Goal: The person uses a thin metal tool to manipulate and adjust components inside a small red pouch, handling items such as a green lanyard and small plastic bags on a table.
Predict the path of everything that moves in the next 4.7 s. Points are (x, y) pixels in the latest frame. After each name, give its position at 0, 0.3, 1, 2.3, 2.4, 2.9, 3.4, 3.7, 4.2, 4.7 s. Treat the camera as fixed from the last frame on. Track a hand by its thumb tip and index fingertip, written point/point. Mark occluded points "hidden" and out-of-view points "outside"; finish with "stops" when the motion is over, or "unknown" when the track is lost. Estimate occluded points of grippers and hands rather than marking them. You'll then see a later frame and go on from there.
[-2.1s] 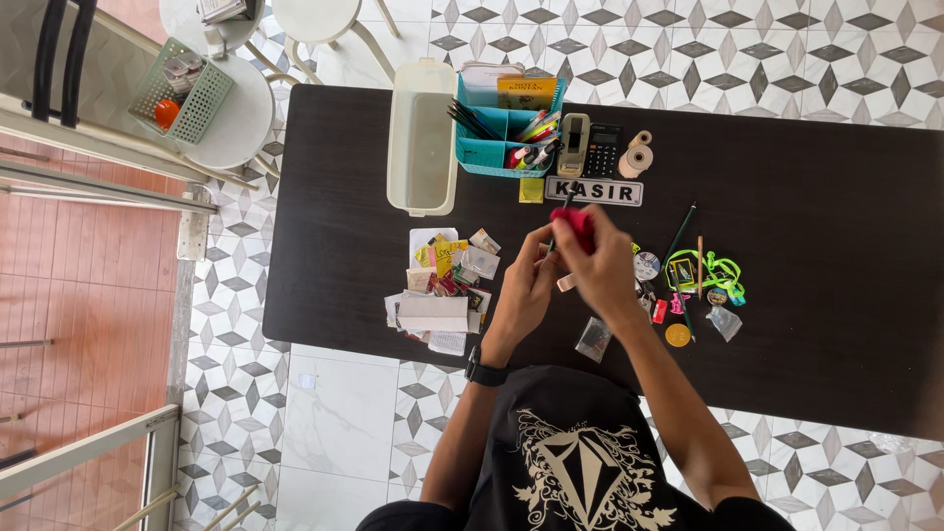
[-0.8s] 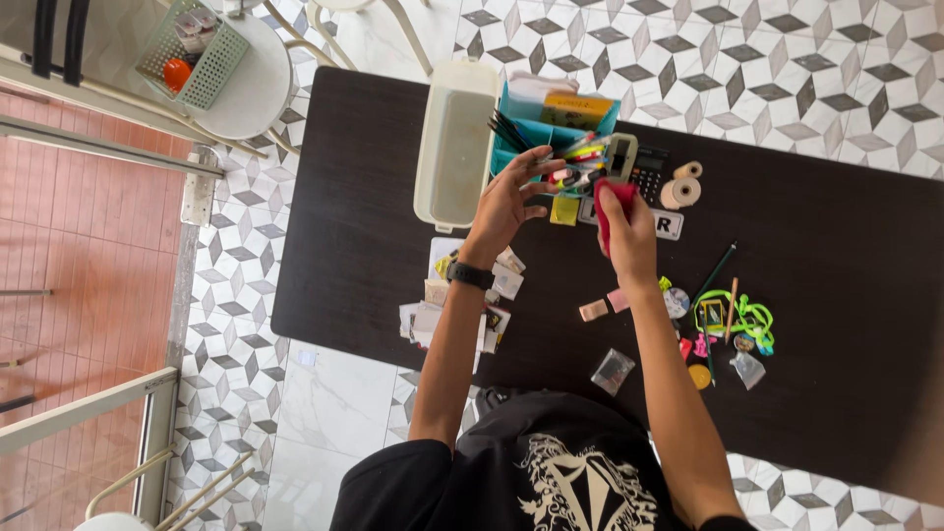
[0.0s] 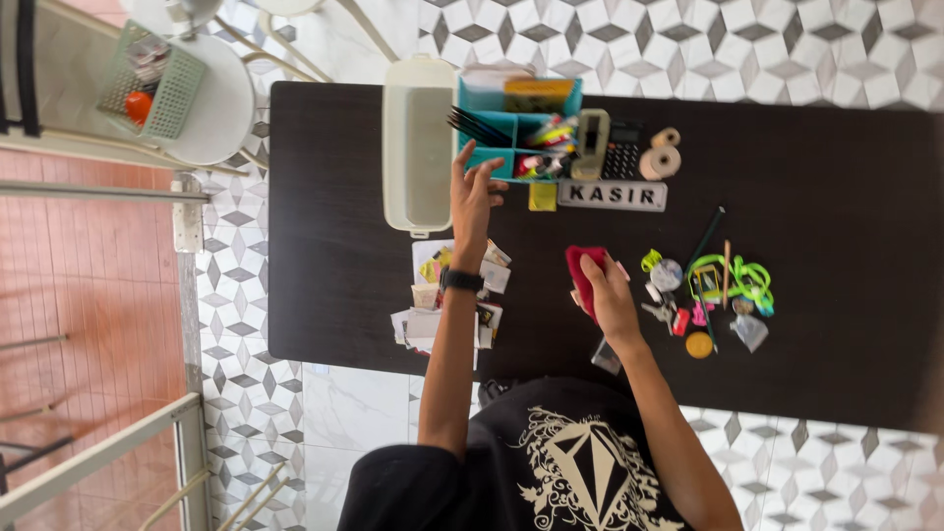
red cloth: (584, 274) (543, 285) (601, 335) (715, 374) (715, 378) (726, 388) (686, 384) (710, 388) (707, 384) (702, 387)
dark green pencil: (706, 316) (706, 316) (713, 297) (733, 358) (734, 360) (757, 372) (713, 403) (726, 371) (737, 371) (711, 369)
left hand: (484, 162)/(471, 138) (555, 288)/(562, 267) (607, 329)/(608, 312) (723, 384)/(711, 347) (711, 383)/(705, 346) (729, 398)/(729, 371) (698, 387)/(684, 364) (700, 387)/(702, 361) (713, 388)/(707, 360) (700, 386)/(686, 362)
right hand: (586, 256)/(576, 265) (563, 306)/(552, 278) (706, 302)/(718, 308) (735, 391)/(738, 402) (735, 392)/(740, 403) (748, 420)/(745, 422) (714, 441)/(730, 440) (734, 416)/(738, 407) (740, 415)/(749, 392) (734, 426)/(716, 406)

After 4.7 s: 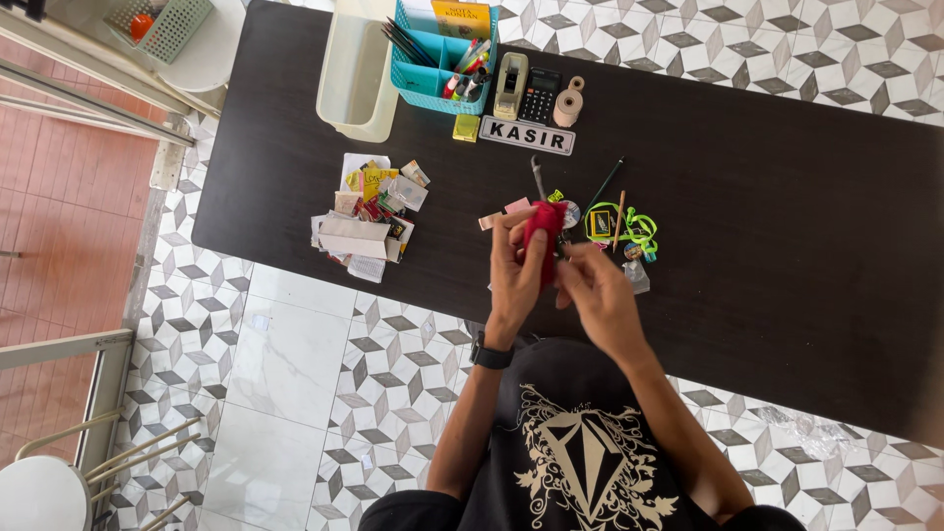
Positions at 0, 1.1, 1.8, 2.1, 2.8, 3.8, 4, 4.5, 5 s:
red cloth: (544, 236) (512, 235) (516, 227) (533, 241) (498, 232) (456, 197) (438, 184) (428, 179) (434, 177)
dark green pencil: (546, 205) (526, 251) (533, 252) (535, 201) (503, 190) (460, 175) (456, 211) (457, 204) (454, 196)
left hand: (541, 231)/(534, 212) (500, 209)/(519, 196) (513, 206)/(515, 195) (538, 224)/(539, 206) (502, 210)/(508, 198) (456, 169)/(467, 162) (437, 151)/(445, 145) (425, 143)/(443, 145) (431, 140)/(450, 138)
right hand: (562, 267)/(556, 258) (543, 294)/(540, 303) (542, 298)/(554, 298) (543, 262)/(554, 266) (508, 253)/(513, 259) (467, 231)/(475, 239) (457, 250)/(469, 250) (478, 234)/(476, 248) (454, 234)/(465, 249)

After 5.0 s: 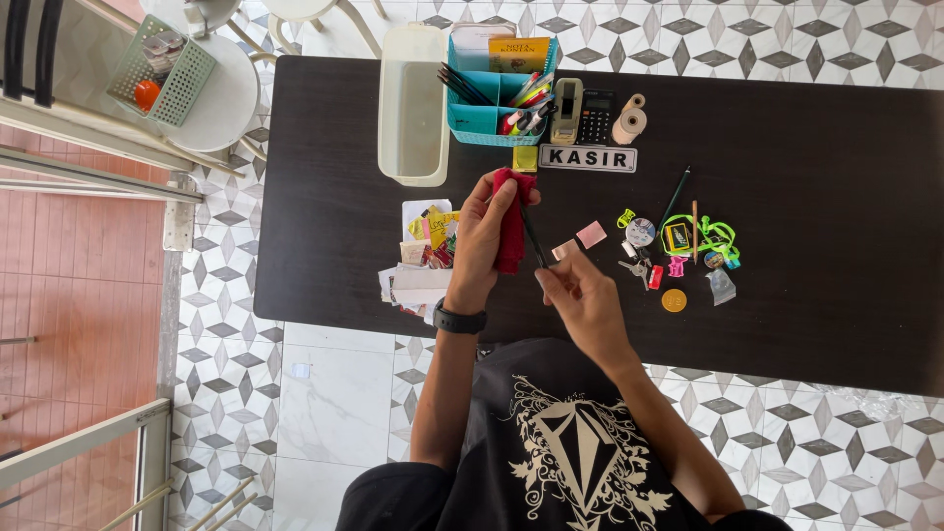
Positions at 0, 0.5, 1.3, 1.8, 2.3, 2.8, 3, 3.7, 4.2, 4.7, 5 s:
red cloth: (510, 220) (527, 239) (536, 257) (538, 257) (541, 257) (540, 258) (539, 259) (535, 265) (529, 262) (510, 226) (508, 199)
dark green pencil: (533, 236) (530, 183) (556, 198) (566, 182) (569, 186) (566, 190) (558, 199) (543, 212) (554, 187) (524, 135) (506, 91)
left hand: (507, 184)/(521, 179) (528, 198)/(543, 201) (547, 219)/(563, 224) (545, 217)/(564, 225) (548, 219)/(568, 226) (546, 223)/(565, 224) (541, 220)/(562, 223) (536, 225)/(553, 230) (535, 229)/(550, 222) (504, 190)/(519, 194) (504, 163)/(516, 168)
right hand: (539, 275)/(550, 287) (568, 223)/(577, 240) (555, 171)/(565, 184) (573, 138)/(578, 155) (576, 136)/(587, 153) (574, 146)/(574, 159) (562, 163)/(563, 176) (535, 186)/(545, 200) (570, 131)/(569, 146) (522, 146)/(513, 141) (498, 107)/(495, 109)

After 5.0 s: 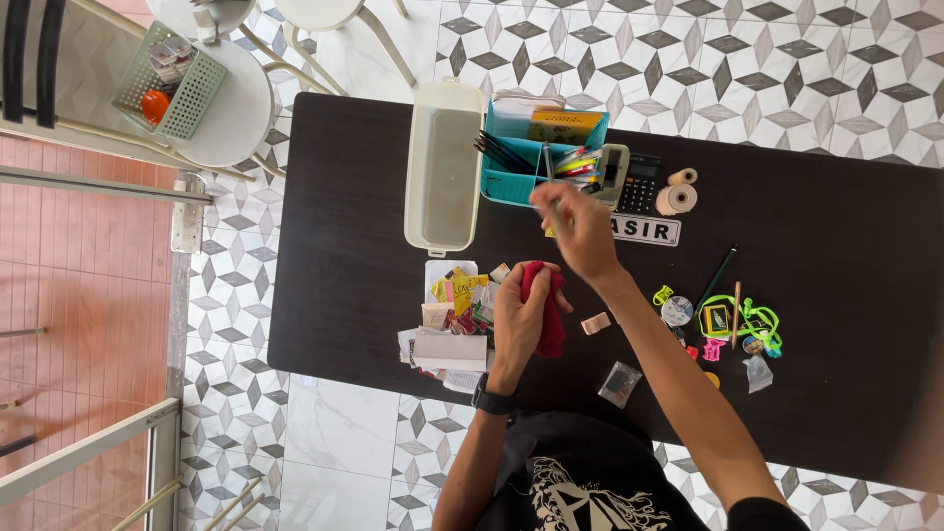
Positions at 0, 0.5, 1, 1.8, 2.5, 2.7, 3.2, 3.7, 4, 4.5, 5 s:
red cloth: (546, 308) (509, 305) (503, 308) (626, 372) (685, 386) (707, 388) (751, 404) (774, 419) (774, 430) (745, 432) (723, 428)
dark green pencil: (552, 184) (506, 150) hidden hidden hidden hidden hidden hidden hidden hidden hidden
light brown wooden pencil: (735, 314) (735, 314) (735, 314) (730, 307) (746, 362) (738, 402) (778, 420) (798, 425) (776, 442) (748, 420) (743, 416)
left hand: (544, 270)/(556, 271) (503, 269)/(518, 267) (502, 282)/(510, 276) (632, 363)/(629, 343) (672, 367)/(691, 357) (689, 373)/(707, 356) (752, 395)/(758, 379) (779, 411)/(783, 389) (769, 417)/(781, 405) (746, 417)/(763, 406) (737, 413)/(748, 402)
right hand: (542, 203)/(536, 200) (515, 149)/(526, 162) (556, 238)/(561, 228) (721, 323)/(729, 325) (752, 404)/(737, 387) (746, 437)/(738, 422) (772, 463)/(776, 456) (786, 466)/(801, 464) (764, 477)/(774, 472) (750, 456)/(736, 460) (724, 456)/(731, 456)

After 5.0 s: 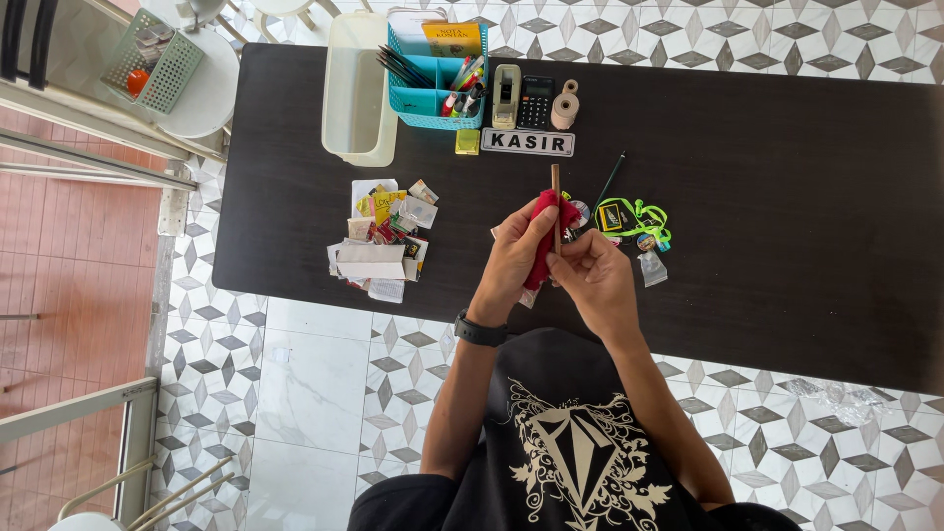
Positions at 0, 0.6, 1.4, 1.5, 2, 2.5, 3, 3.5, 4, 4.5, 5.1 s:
red cloth: (547, 230) (526, 235) (494, 227) (479, 219) (473, 224) (456, 214) (454, 211) (448, 215) (464, 234) (470, 246) (484, 246)
light brown wooden pencil: (556, 209) (532, 207) (488, 187) (476, 196) (445, 175) (443, 187) (430, 201) (432, 176) (446, 176) (459, 185) (479, 196)
left hand: (550, 206)/(570, 207) (530, 201)/(549, 204) (502, 197)/(515, 203) (484, 185)/(498, 195) (482, 194)/(495, 198) (460, 180)/(475, 187) (458, 175)/(473, 182) (452, 180)/(470, 190) (471, 200)/(488, 206) (473, 205)/(495, 220) (469, 195)/(507, 218)
right hand: (551, 257)/(559, 258) (550, 247)/(545, 254) (522, 226)/(519, 235) (509, 239)/(509, 248) (478, 222)/(488, 222) (489, 228)/(481, 238) (460, 245)/(472, 243) (481, 217)/(472, 233) (470, 228)/(476, 237) (486, 169)/(474, 166) (489, 178)/(496, 177)

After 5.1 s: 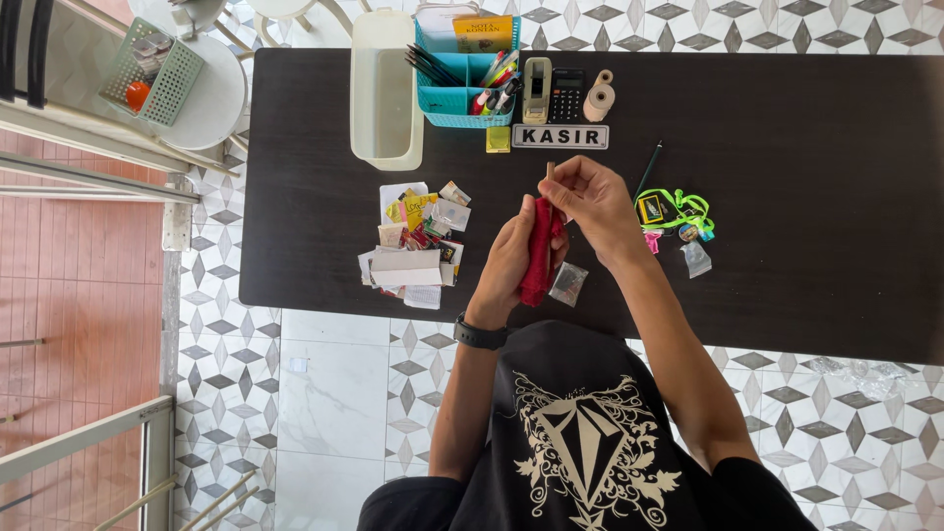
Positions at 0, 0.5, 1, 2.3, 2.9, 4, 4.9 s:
red cloth: (540, 251) (575, 263) (585, 268) (600, 257) (573, 233) (580, 216) (573, 217)
light brown wooden pencil: (550, 204) (595, 192) (606, 188) (640, 167) (587, 227) (578, 198) (567, 176)
left hand: (523, 199)/(562, 221) (564, 205)/(596, 230) (571, 210)/(605, 232) (582, 210)/(612, 227) (529, 198)/(579, 184) (563, 196)/(588, 178) (569, 202)/(578, 172)
right hand: (545, 181)/(550, 179) (591, 171)/(594, 175) (622, 165)/(597, 156) (655, 137)/(654, 128) (612, 266)/(621, 265) (592, 246)/(591, 255) (587, 215)/(590, 234)

